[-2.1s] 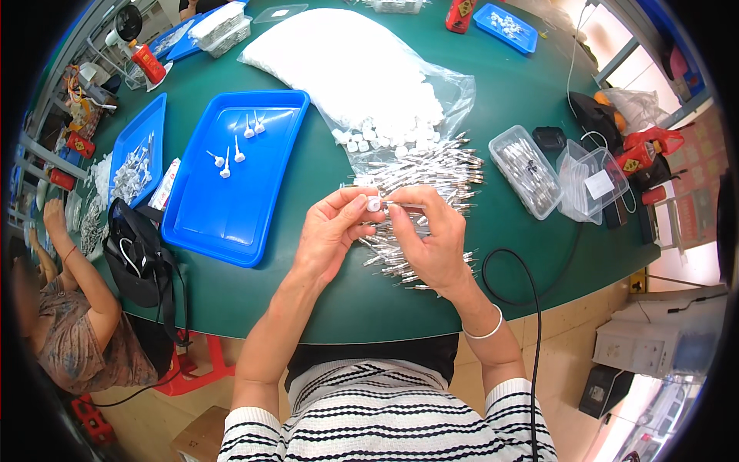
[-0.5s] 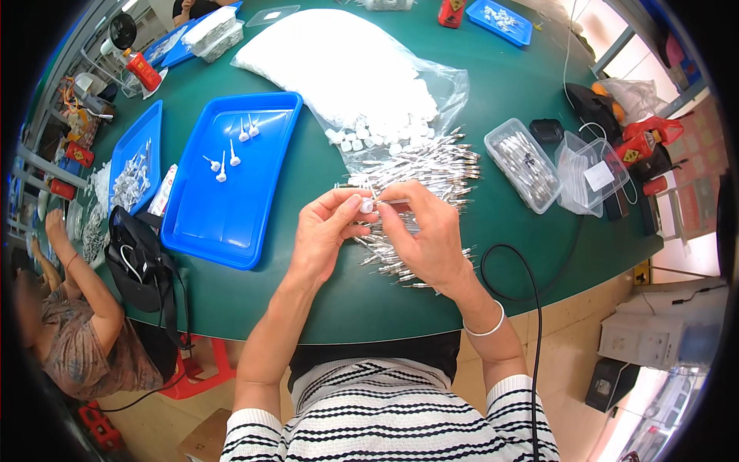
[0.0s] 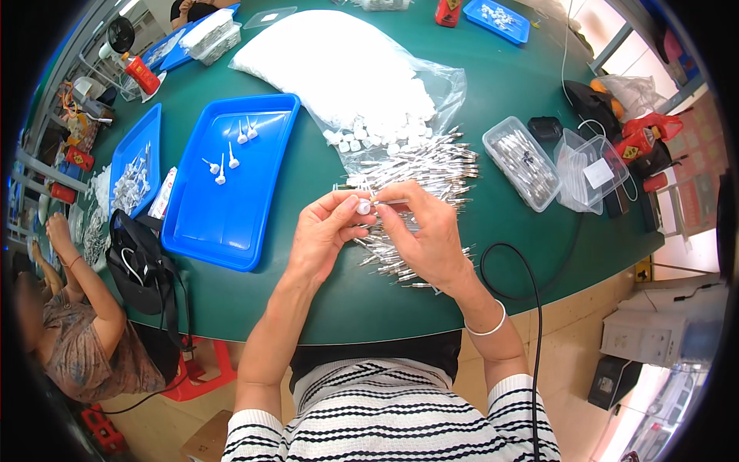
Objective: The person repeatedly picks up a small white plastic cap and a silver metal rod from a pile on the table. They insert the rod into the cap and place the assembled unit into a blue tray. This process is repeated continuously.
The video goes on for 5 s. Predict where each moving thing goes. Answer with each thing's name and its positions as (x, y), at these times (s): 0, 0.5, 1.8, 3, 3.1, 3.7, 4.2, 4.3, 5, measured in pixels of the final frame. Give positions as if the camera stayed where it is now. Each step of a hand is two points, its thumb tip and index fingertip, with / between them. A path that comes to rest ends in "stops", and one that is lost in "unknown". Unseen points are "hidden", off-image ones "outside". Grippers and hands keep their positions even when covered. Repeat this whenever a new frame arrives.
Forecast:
small white plastic cap: (364, 207) hidden (362, 208) (362, 201) (364, 202) (366, 203) (367, 210) (368, 211) (379, 216)
silver metal rod: (390, 202) (391, 201) (379, 207) (390, 209) (390, 205) (376, 209) hidden hidden hidden
right hand: (385, 207)/(387, 198) (388, 207)/(389, 200) (381, 210)/(383, 203) (382, 211)/(382, 203) (383, 211)/(381, 201) (380, 215)/(382, 208) (377, 221)/(379, 214) (377, 221)/(379, 214) (381, 223)/(369, 219)

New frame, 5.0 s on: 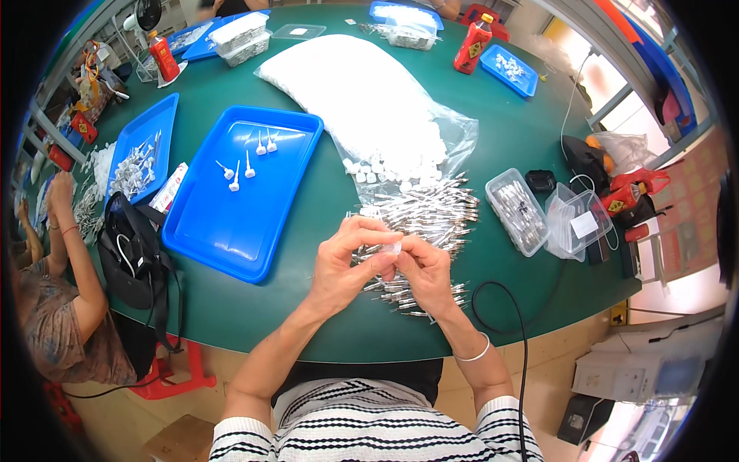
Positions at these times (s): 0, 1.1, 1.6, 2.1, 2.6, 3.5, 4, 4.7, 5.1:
left hand: (390, 259)/(394, 238) (381, 244)/(377, 236) (377, 242)/(375, 237) (377, 238)/(381, 242) (377, 238)/(377, 240) (368, 230)/(377, 236) (371, 232)/(376, 236) (377, 237)/(377, 240) (376, 236)/(381, 236)
right hand: (394, 253)/(383, 248) (394, 246)/(395, 234) (395, 246)/(398, 235) (395, 250)/(398, 237) (392, 254)/(391, 242) (399, 247)/(399, 237) (395, 249)/(395, 238) (392, 253)/(392, 242) (396, 252)/(392, 244)

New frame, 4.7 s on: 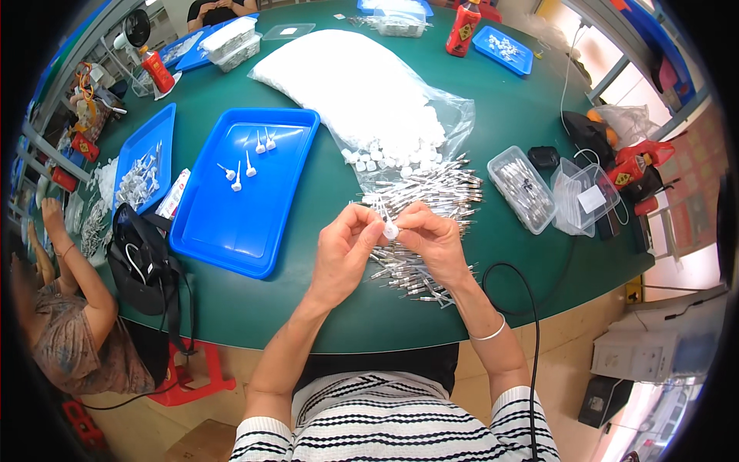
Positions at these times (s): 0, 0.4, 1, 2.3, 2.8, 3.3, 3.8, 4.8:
small white plastic cap: (390, 231) (394, 228) (266, 180) (246, 216) stops
silver metal rod: (385, 216) (385, 214) (251, 175) (242, 232) stops
silver metal rod: hidden hidden hidden (408, 208) (466, 187) (418, 203) (410, 207) (412, 216)
left hand: (380, 223)/(380, 227) (378, 222)/(383, 222) (262, 180)/(262, 177) (393, 218)/(396, 214) (360, 170)/(356, 167) (359, 202)/(363, 204) (372, 221)/(377, 214) (363, 210)/(378, 205)
right hand: (396, 239)/(395, 228) (400, 237)/(396, 229) (482, 195)/(478, 179) (402, 223)/(399, 205) (453, 190)/(451, 187) (421, 204)/(412, 197) (410, 212)/(401, 205) (402, 221)/(403, 213)

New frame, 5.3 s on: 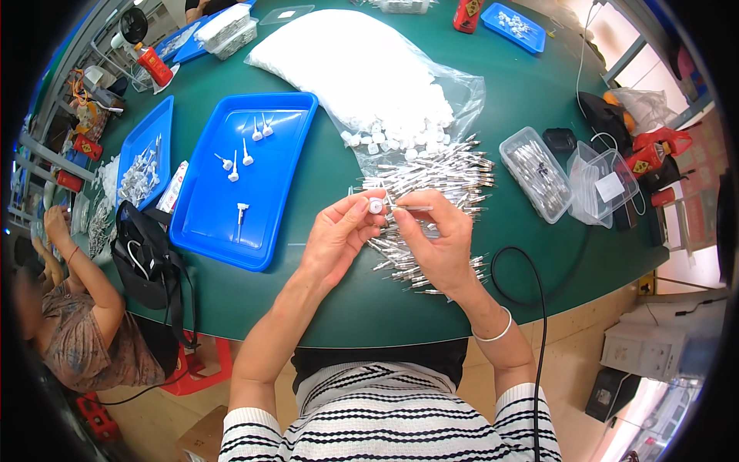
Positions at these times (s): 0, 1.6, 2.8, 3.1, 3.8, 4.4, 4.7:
small white plastic cap: (375, 206) (377, 209) (374, 208) (373, 210) (397, 197) (391, 202) (385, 214)
silver metal rod: (411, 208) (404, 205) (401, 207) (401, 208) hidden hidden (386, 200)
left hand: (363, 199)/(380, 192) (366, 201)/(384, 198) (363, 199)/(380, 199) (363, 201)/(380, 200) (388, 195)/(398, 192) (385, 210)/(387, 198) (378, 219)/(379, 204)
right hand: (400, 212)/(402, 204) (395, 210)/(396, 200) (393, 211)/(392, 202) (392, 214)/(392, 206) (414, 211)/(412, 209) (401, 213)/(399, 210) (392, 224)/(394, 219)

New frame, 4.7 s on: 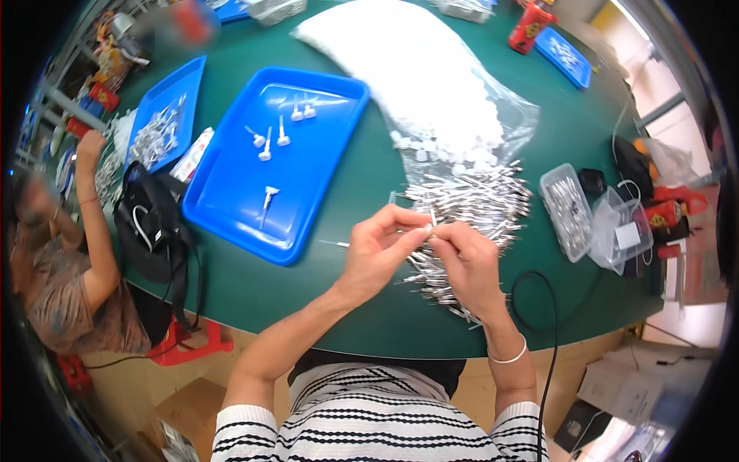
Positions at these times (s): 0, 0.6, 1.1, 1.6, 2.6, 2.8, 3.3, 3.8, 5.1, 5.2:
left hand: (422, 234)/(424, 218) (423, 239)/(423, 220) (425, 254)/(428, 234) (418, 235)/(421, 222) (408, 230)/(411, 228) (407, 232)/(411, 230) (407, 234)/(412, 236) (413, 237)/(421, 233) (417, 242)/(414, 235) (417, 243)/(414, 238)
right hand: (434, 241)/(438, 236) (435, 241)/(435, 234) (433, 248)/(424, 246) (435, 236)/(431, 226) (429, 240)/(427, 229) (429, 239)/(428, 230) (437, 236)/(434, 225) (437, 237)/(436, 224) stops

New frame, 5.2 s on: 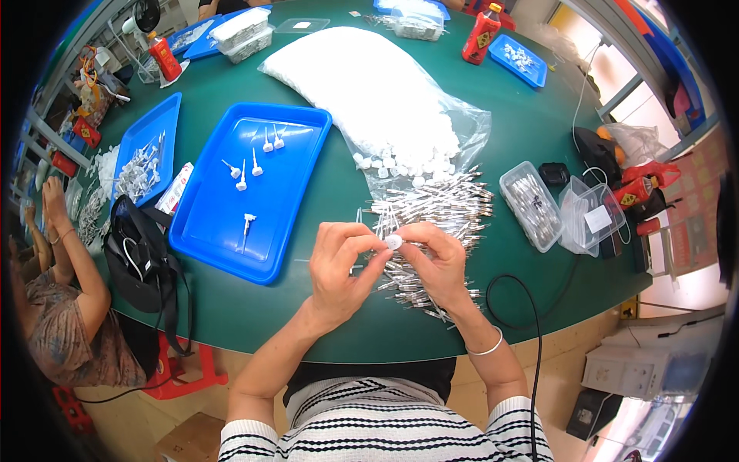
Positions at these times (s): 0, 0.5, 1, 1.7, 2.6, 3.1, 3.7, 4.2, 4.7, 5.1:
small white plastic cap: (394, 241) (391, 246) (393, 247) (389, 247) (392, 245) (388, 242) (229, 191) (230, 205) stops
silver metal rod: (394, 228) (391, 232) (391, 231) (389, 231) (396, 231) (387, 225) (217, 183) (222, 193) stops
silver metal rod: hidden (312, 261) (312, 261) (312, 261) (312, 261) (312, 261) (312, 261) (322, 262) (327, 252) (378, 232)
left hand: (383, 250)/(379, 244) (385, 247)/(375, 247) (378, 239)/(383, 246) (381, 240)/(380, 243) (381, 235)/(390, 248) (374, 237)/(375, 245) (226, 191)/(221, 197) (310, 263)/(312, 257) (322, 259)/(320, 253) (365, 238)/(372, 239)
right hand: (400, 247)/(401, 237) (397, 252)/(402, 244) (397, 256)/(400, 246) (394, 256)/(396, 247) (393, 255)/(398, 244) (393, 250)/(395, 247) (474, 204)/(474, 191) (461, 231)/(458, 221) (391, 263)/(377, 248) (407, 241)/(401, 228)

